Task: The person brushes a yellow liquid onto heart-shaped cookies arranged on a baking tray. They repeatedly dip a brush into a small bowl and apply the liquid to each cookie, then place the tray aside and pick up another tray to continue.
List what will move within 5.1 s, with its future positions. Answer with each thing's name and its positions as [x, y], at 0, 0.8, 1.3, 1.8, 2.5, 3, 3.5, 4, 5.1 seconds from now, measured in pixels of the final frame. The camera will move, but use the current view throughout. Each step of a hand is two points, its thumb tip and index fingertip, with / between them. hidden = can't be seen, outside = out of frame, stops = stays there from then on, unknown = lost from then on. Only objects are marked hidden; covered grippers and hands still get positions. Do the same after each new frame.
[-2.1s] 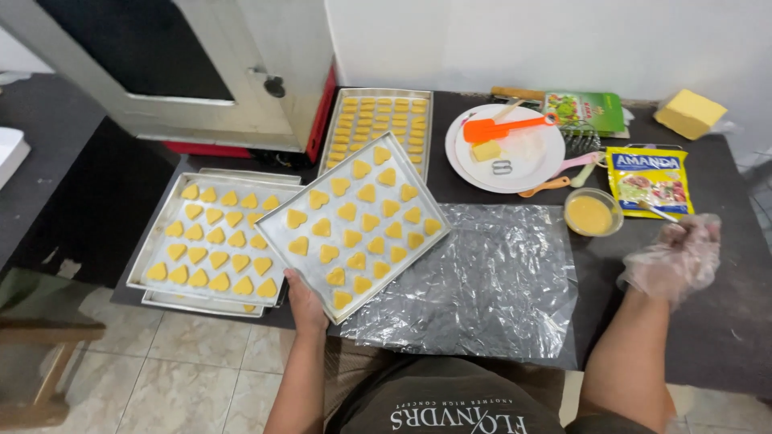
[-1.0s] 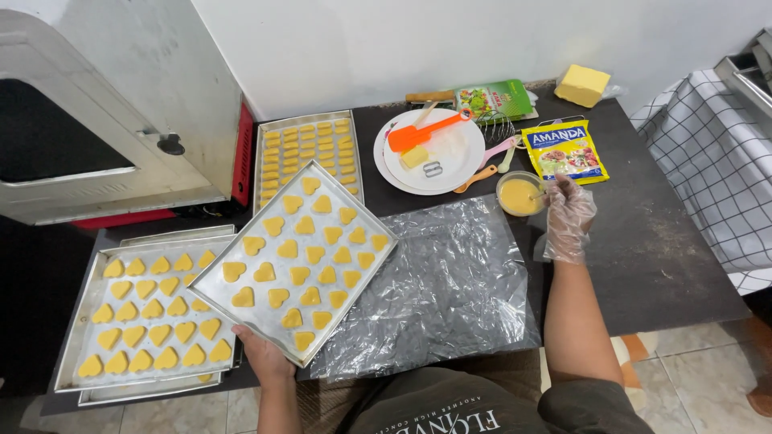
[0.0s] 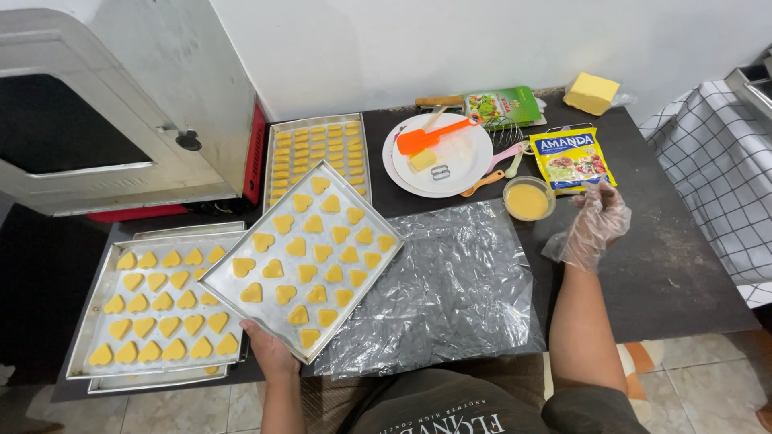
small pastry brush: [574, 188] [574, 187] [573, 190] [588, 192] [392, 239] [374, 264] [375, 260] [378, 266] [380, 267]
left hand: [240, 323]/[257, 296] [242, 324]/[259, 297] [241, 324]/[259, 299] [244, 323]/[266, 301] [243, 311]/[275, 294] stops
right hand: [598, 185]/[600, 185] [581, 184]/[585, 182] [596, 187]/[599, 184] [607, 185]/[609, 185] [419, 226]/[420, 222] [385, 253]/[390, 247] [387, 251]/[392, 248] stops

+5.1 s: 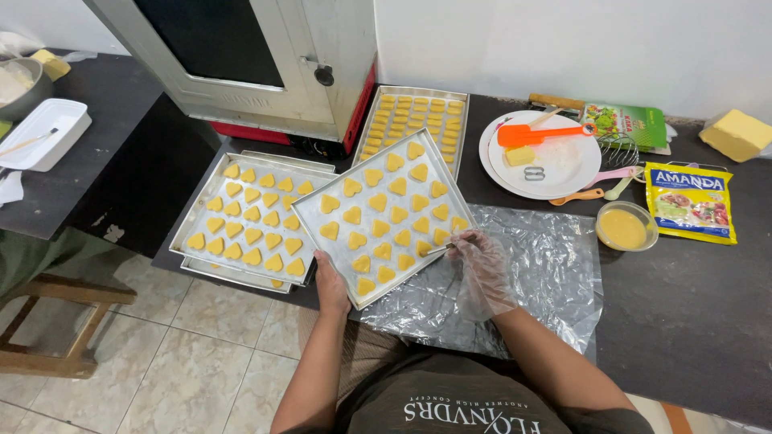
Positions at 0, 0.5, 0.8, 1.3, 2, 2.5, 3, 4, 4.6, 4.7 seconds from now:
small pastry brush: [446, 246] [466, 231] [533, 208] [688, 211] [646, 228] [674, 228] [676, 229] [501, 208] [460, 232] [460, 231]
left hand: [315, 243]/[347, 238] [316, 244]/[347, 239] [315, 244]/[346, 239] [315, 253]/[332, 240] [313, 254]/[330, 237] [313, 252]/[329, 236] [312, 253]/[329, 236] [318, 242]/[347, 237] stops
right hand: [455, 237]/[460, 236] [487, 222]/[492, 221] [574, 214]/[580, 211] [735, 220]/[745, 222] [664, 220]/[664, 215] [701, 225]/[705, 225] [714, 231]/[718, 231] [534, 208]/[543, 202] [475, 222]/[480, 218] [475, 222]/[480, 218]

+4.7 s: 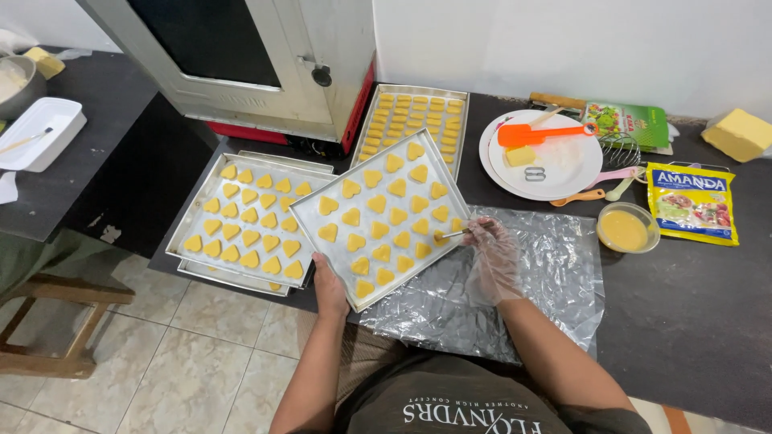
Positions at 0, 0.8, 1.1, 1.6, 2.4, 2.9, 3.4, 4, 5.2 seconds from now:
small pastry brush: [458, 233] [460, 237] [460, 237] [472, 232] [487, 223] [717, 213] [654, 224] [654, 228] [697, 227]
left hand: [313, 247]/[344, 240] [314, 247]/[344, 239] [314, 247]/[344, 240] [312, 248]/[345, 241] [312, 247]/[346, 243] [310, 257]/[332, 244] stops
right hand: [473, 224]/[478, 220] [475, 227]/[480, 225] [474, 226]/[478, 226] [485, 224]/[491, 223] [508, 218]/[511, 215] [764, 235]/outside [678, 222]/[673, 212] [674, 219]/[674, 219] [724, 224]/[731, 224]

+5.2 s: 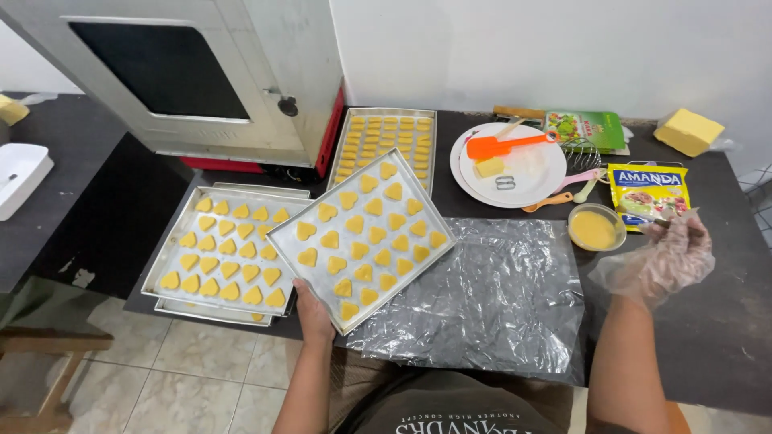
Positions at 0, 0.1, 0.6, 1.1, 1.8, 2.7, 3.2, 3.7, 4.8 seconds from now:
small pastry brush: [661, 222] [633, 212] [470, 224] [457, 233] [460, 235] [462, 237] [466, 235] [461, 234] [645, 228]
right hand: [685, 218]/[691, 217] [672, 219]/[685, 225] [496, 215]/[499, 210] [474, 223]/[477, 221] [477, 223]/[481, 222] [476, 228]/[477, 228] [478, 227]/[479, 227] [476, 227]/[477, 228] [662, 217]/[666, 219]

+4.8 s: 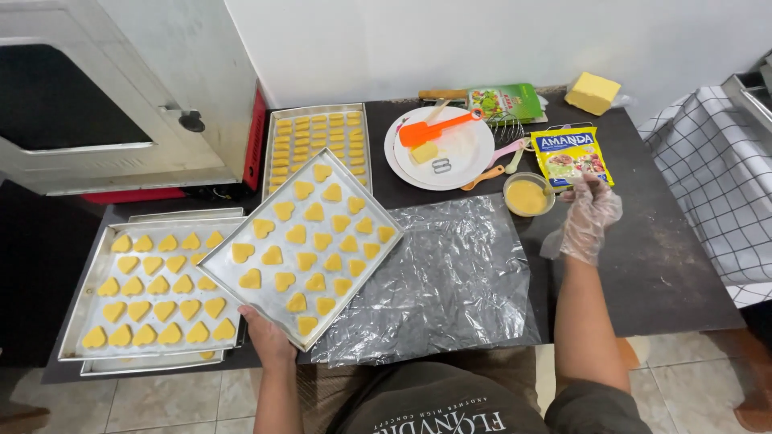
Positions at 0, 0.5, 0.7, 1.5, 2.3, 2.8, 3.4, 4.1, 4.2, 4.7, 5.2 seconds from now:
metal baking tray of heart-shaped cookies: [304, 247] [303, 247] [303, 247] [306, 247] [307, 248] [306, 250] [308, 249] [307, 250] [306, 251] [319, 223] [347, 213]
small pastry brush: [567, 187] [553, 190] [567, 187] [532, 173] [403, 222] [406, 221] [451, 193] [554, 199] [551, 197] [550, 204] [550, 204]
left hand: [238, 311]/[255, 283] [239, 309]/[256, 283] [238, 309]/[256, 284] [243, 308]/[264, 286] [241, 301]/[272, 284] [238, 300]/[270, 282] [238, 298]/[274, 282] [237, 303]/[261, 280] [233, 302]/[257, 279] [211, 279]/[247, 244] [230, 265]/[273, 225]
right hand: [579, 174]/[583, 176] [565, 180]/[564, 176] [587, 178]/[585, 175] [570, 171]/[578, 171] [414, 207]/[416, 205] [419, 205]/[420, 204] [465, 183]/[470, 178] [573, 184]/[583, 187] [565, 182]/[574, 186] [562, 192]/[574, 186] [591, 191]/[610, 190]

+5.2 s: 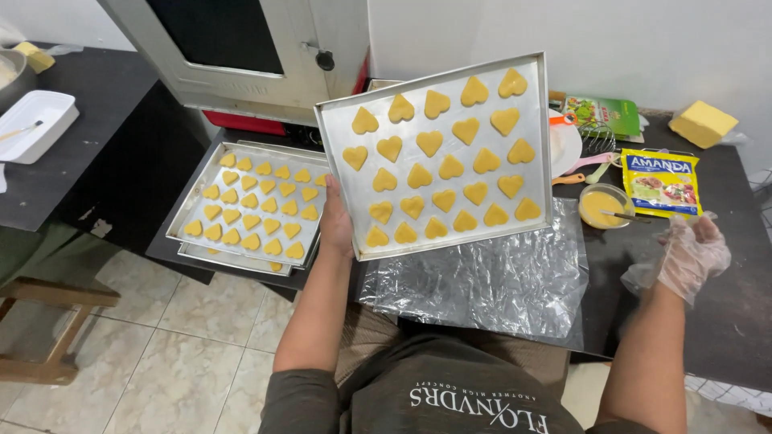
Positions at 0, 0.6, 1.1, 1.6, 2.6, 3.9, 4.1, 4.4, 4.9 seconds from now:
metal baking tray of heart-shaped cookies: [437, 160] [451, 162] [460, 168] [458, 155] [416, 118] [410, 118] stops
left hand: [328, 176]/[366, 157] [339, 172]/[377, 149] [350, 158]/[397, 148] [338, 156]/[371, 144] [362, 276]/[340, 252] [366, 271]/[347, 244] stops
right hand: [677, 213]/[700, 216] [608, 202]/[584, 191] [545, 207]/[552, 208] [539, 188]/[538, 194] [476, 142]/[473, 145] [469, 161]/[471, 133] [459, 179]/[471, 132] [462, 184]/[471, 132] [454, 136]/[467, 138]

